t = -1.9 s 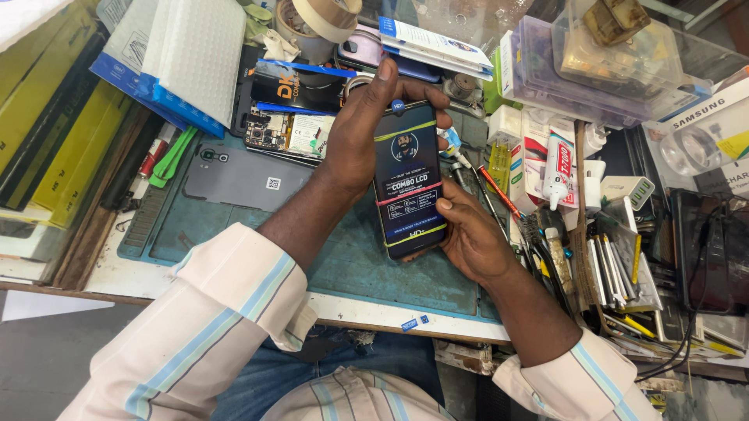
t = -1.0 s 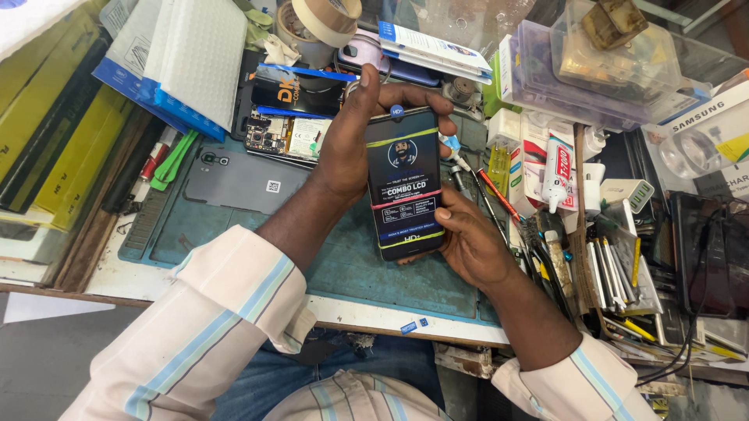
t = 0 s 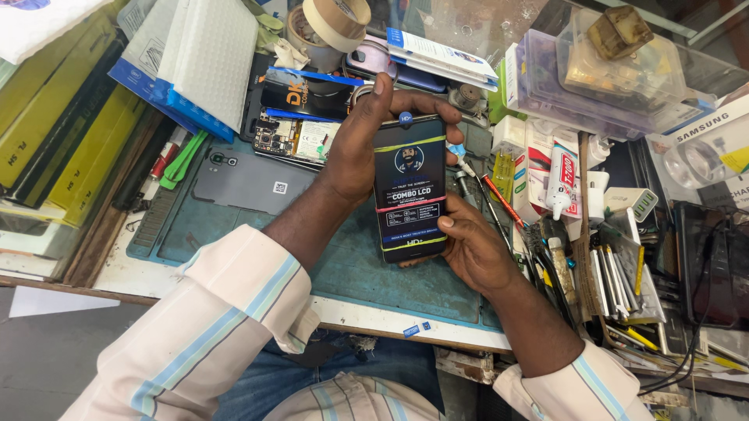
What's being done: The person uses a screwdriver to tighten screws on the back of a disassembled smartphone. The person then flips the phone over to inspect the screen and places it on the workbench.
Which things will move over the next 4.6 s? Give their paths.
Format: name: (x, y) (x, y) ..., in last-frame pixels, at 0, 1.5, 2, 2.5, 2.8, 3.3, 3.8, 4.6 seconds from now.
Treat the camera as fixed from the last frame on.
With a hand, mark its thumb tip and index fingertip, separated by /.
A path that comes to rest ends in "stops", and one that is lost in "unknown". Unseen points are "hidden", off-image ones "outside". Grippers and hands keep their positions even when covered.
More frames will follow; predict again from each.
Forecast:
right hand: (445, 214)/(414, 201) (445, 217)/(413, 202) (444, 218)/(412, 201) (435, 227)/(411, 199) (411, 257)/(406, 193) (411, 253)/(405, 194) stops

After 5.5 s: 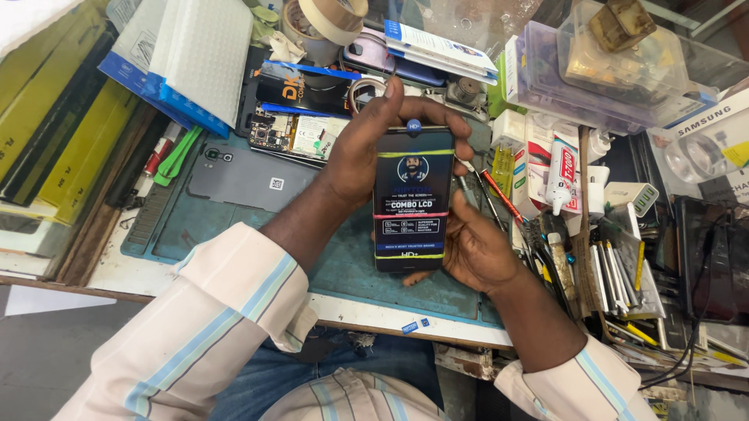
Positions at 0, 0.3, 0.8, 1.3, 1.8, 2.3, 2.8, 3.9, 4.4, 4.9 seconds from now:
smartphone wrapped in rubber bands: (413, 199) (410, 206) (409, 206) (403, 184) stops
left hand: (388, 76)/(459, 128) (392, 83)/(457, 135) (392, 83)/(456, 137) (371, 59)/(440, 107) (378, 62)/(443, 111) (369, 61)/(436, 105) (368, 59)/(436, 107) (378, 67)/(440, 119) (378, 68)/(438, 117) (375, 66)/(435, 117)
right hand: (464, 193)/(401, 205) (458, 197)/(409, 208) (454, 199)/(407, 208) (432, 223)/(402, 201) (430, 208)/(403, 202) (420, 224)/(401, 196) (405, 247)/(398, 198) (408, 241)/(401, 213) (409, 233)/(400, 210) (397, 250)/(386, 224)

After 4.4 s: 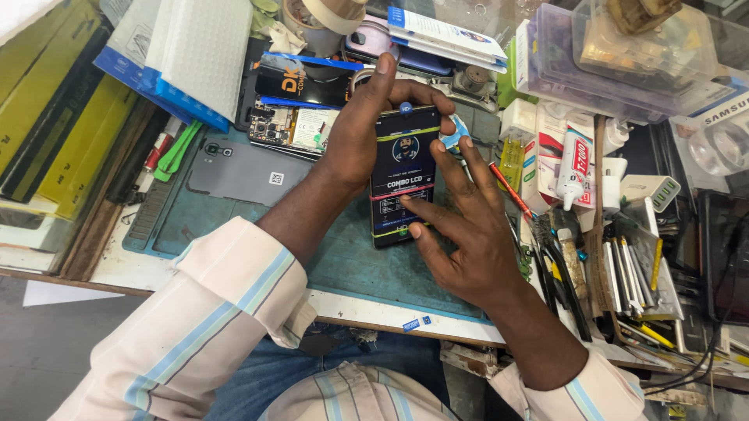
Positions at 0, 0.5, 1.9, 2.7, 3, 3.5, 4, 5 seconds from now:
smartphone wrapped in rubber bands: (404, 178) (404, 178) (401, 172) (408, 168) (423, 171) (467, 160) (461, 163) (442, 169)
left hand: (380, 59)/(444, 108) (378, 56)/(440, 108) (362, 49)/(437, 95) (341, 48)/(429, 89) (361, 51)/(442, 88) (430, 88)/(443, 96) (423, 82)/(438, 102) (421, 78)/(438, 89)
right hand: (414, 227)/(406, 204) (403, 244)/(391, 218) (419, 237)/(401, 225) (382, 252)/(452, 136) (406, 238)/(446, 148) (523, 171)/(439, 159) (510, 188)/(432, 168) (466, 190)/(456, 166)

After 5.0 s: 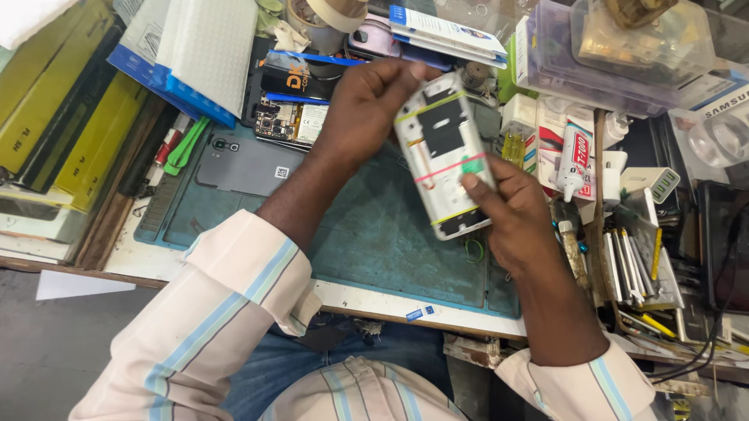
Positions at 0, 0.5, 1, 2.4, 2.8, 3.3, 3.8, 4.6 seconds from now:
smartphone wrapped in rubber bands: (444, 158) (530, 123) (426, 203) (404, 231) (399, 230) (400, 228) (409, 225) (412, 223)
grey phone back cover: (260, 167) (260, 167) (260, 167) (260, 167) (260, 167) (260, 167) (260, 167) (279, 186)
left hand: (421, 69)/(438, 80) (380, 28)/(396, 42) (290, 152)/(307, 161) (257, 196)/(243, 182) (262, 209)/(252, 198) (258, 207)/(251, 199) (256, 217)/(239, 169) (251, 234)/(242, 167)
right hand: (467, 178)/(458, 156) (536, 145)/(534, 130) (443, 216)/(441, 196) (419, 273)/(415, 216) (412, 270)/(411, 197) (411, 267)/(410, 187) (422, 259)/(424, 179) (424, 258)/(427, 179)

